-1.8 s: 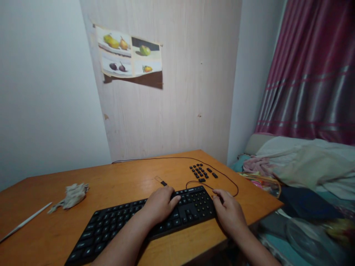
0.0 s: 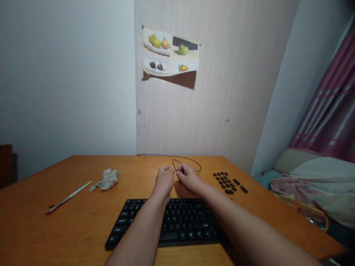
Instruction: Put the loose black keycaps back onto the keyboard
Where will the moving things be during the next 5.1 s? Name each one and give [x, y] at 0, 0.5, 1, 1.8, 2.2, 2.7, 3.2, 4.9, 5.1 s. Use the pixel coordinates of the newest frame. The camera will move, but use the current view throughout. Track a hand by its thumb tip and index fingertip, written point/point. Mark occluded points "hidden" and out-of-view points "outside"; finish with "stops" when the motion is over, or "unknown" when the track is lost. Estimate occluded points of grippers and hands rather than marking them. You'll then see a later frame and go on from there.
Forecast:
black keyboard: [172, 220] [172, 220] [172, 220] [165, 210] [161, 199] [162, 195] stops
thin black keyboard cable: [176, 169] [166, 167] [169, 177] [174, 171] stops
left hand: [173, 170]/[170, 167] [161, 170]/[155, 166] [160, 165]/[156, 162] [197, 236]/[193, 190] [188, 215]/[186, 180] [194, 210]/[183, 177] [194, 211]/[183, 178] [191, 214]/[182, 181] [190, 214]/[182, 180]
right hand: [178, 173]/[179, 174] [176, 178]/[174, 180] [231, 181]/[229, 182] [222, 194]/[218, 192] [208, 184]/[206, 183] [221, 159]/[219, 162] [230, 169]/[228, 170] [218, 173]/[216, 172] [217, 173]/[215, 173]

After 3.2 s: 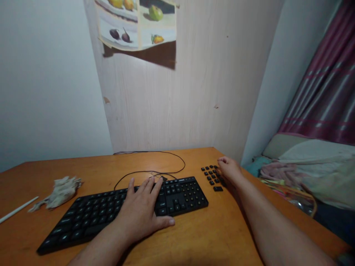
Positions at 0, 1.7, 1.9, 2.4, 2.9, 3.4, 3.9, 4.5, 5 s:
small black keycap: [203, 169] [203, 169] [203, 169] [203, 168] [203, 167] [207, 147] [186, 166] [182, 182] [182, 184]
left hand: [174, 222]/[163, 180] [169, 228]/[162, 183] stops
right hand: [220, 162]/[218, 163] [206, 167]/[205, 167] [205, 168]/[204, 168] unknown

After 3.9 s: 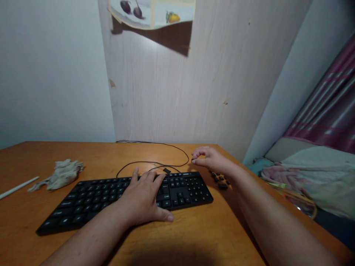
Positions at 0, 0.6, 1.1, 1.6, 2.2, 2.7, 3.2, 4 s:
small black keycap: [193, 160] [188, 176] stops
right hand: [194, 162]/[196, 162] [190, 179]/[190, 180] [188, 180]/[187, 181] [189, 180]/[188, 180] [189, 180]/[188, 180] [189, 181]/[189, 183] [206, 156]/[205, 158] [201, 178]/[189, 179]

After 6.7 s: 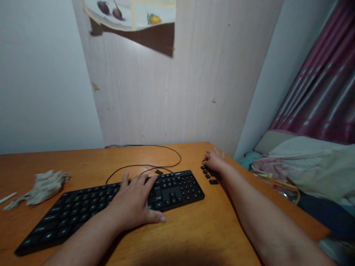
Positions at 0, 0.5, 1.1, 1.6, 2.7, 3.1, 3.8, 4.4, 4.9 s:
small black keycap: [203, 162] [210, 147] [184, 174] [184, 177] stops
right hand: [204, 164]/[204, 164] [210, 148]/[210, 148] [187, 177]/[184, 176] [187, 179]/[184, 178] [187, 180]/[184, 181] [192, 177]/[185, 181] [192, 178]/[187, 182] [215, 156]/[212, 154] [209, 160]/[208, 161]

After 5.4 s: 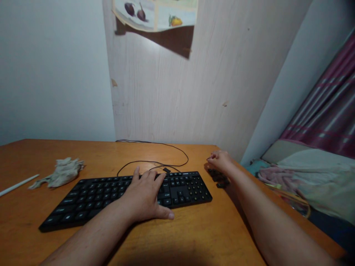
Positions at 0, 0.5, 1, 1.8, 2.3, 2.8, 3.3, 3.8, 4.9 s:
small black keycap: [208, 159] [201, 163] [206, 151] [240, 211] [228, 196] [190, 163] [180, 175] [174, 180] [175, 182]
left hand: [174, 218]/[166, 174] [174, 218]/[167, 174] [175, 217]/[166, 174] [173, 214]/[166, 173] [174, 216]/[166, 174] [174, 219]/[167, 175] [173, 183]/[175, 174] [174, 181]/[175, 179] [172, 182]/[171, 173]
right hand: [210, 161]/[210, 163] [202, 166]/[202, 169] [207, 151]/[206, 154] [246, 219]/[246, 212] [237, 209]/[233, 205] [189, 166]/[192, 162] [181, 177]/[183, 173] [176, 184]/[178, 179] [175, 186]/[176, 181]

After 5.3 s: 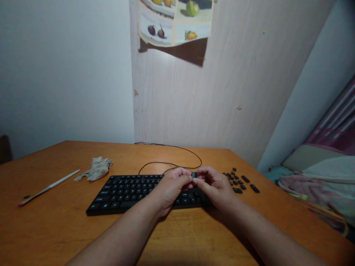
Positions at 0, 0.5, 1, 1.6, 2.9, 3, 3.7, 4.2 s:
small black keycap: [194, 175] [192, 178] [192, 178] [192, 181] [211, 178] stops
left hand: [193, 179]/[192, 178] [192, 179]/[190, 175] [188, 174]/[189, 174] [191, 182]/[189, 177] [182, 180]/[183, 178] [183, 181]/[183, 179] [183, 182]/[183, 183] [183, 183]/[182, 183]
right hand: [194, 182]/[195, 178] [194, 185]/[194, 184] [195, 183]/[193, 181] [196, 186]/[189, 180] [213, 181]/[211, 179] [213, 181]/[211, 179] [213, 181]/[212, 181] [211, 178]/[213, 183]

